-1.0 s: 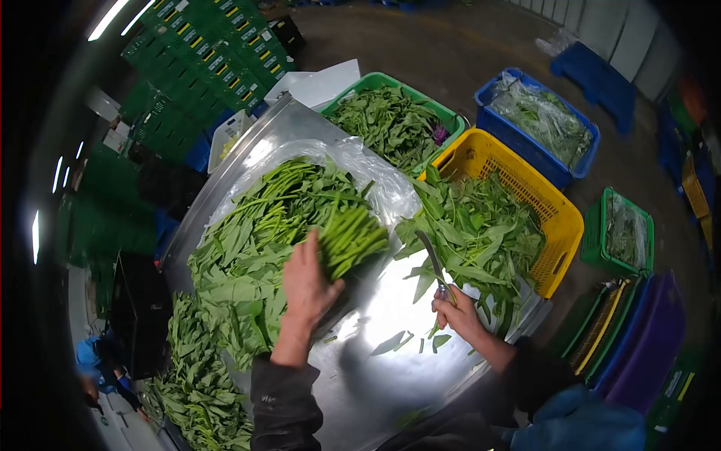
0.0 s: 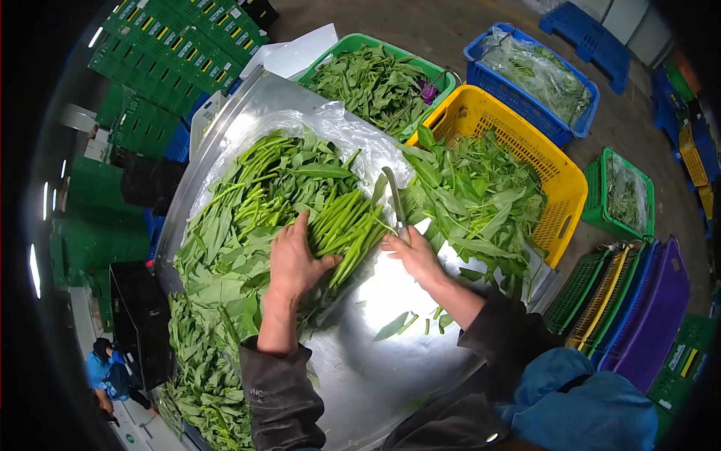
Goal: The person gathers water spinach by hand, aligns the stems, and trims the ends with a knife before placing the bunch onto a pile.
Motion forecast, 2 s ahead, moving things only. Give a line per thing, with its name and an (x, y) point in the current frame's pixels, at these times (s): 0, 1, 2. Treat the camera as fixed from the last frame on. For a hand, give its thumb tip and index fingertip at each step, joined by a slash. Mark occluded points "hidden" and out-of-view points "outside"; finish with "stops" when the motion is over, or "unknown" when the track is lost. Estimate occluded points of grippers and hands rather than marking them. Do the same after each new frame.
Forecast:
curved knife with wooden handle: (399, 212) (371, 202) (299, 211)
bunch of water spinach: (340, 235) (266, 213) (267, 219)
left hand: (337, 258)/(303, 213) (277, 253)/(239, 221) (287, 264)/(243, 224)
right hand: (391, 236)/(390, 235) (365, 229)/(342, 217) (296, 242)/(283, 241)

